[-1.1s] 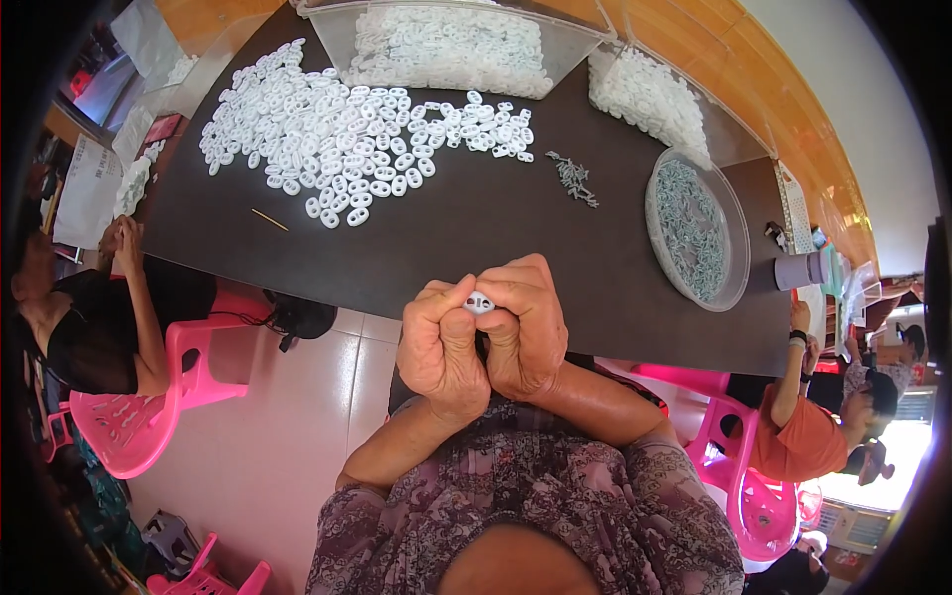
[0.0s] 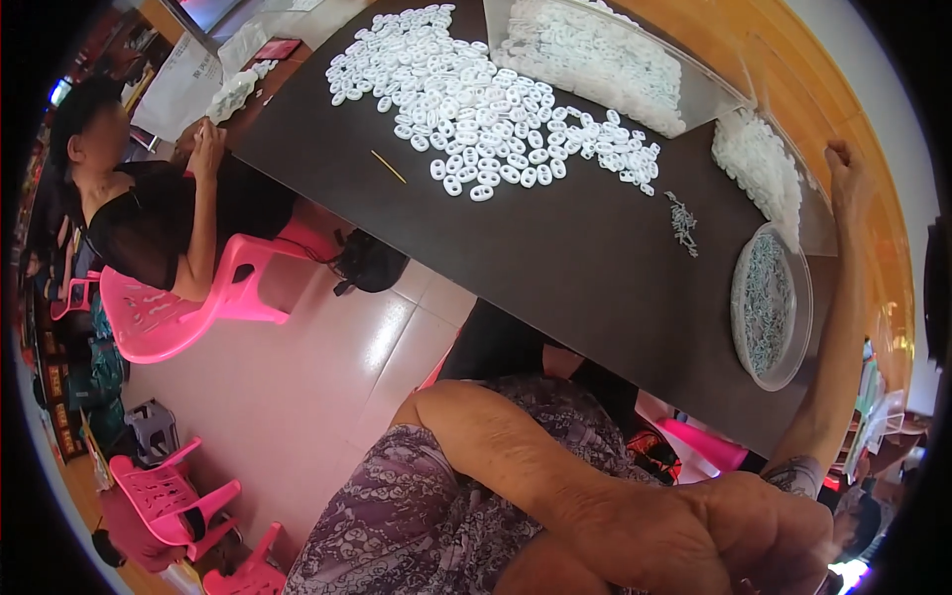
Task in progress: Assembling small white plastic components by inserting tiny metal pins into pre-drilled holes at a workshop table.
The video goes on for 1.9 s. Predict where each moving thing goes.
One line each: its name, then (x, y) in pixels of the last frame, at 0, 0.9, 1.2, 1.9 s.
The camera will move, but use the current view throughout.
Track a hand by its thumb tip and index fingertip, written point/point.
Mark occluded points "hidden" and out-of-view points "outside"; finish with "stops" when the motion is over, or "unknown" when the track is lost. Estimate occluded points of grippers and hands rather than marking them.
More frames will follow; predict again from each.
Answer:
left hand: outside (569, 206)/(591, 166) (547, 200)/(558, 173) (566, 155)/(569, 155)
right hand: (833, 144)/(836, 141) (696, 194)/(695, 182) (685, 212)/(686, 204) (660, 221)/(663, 213)

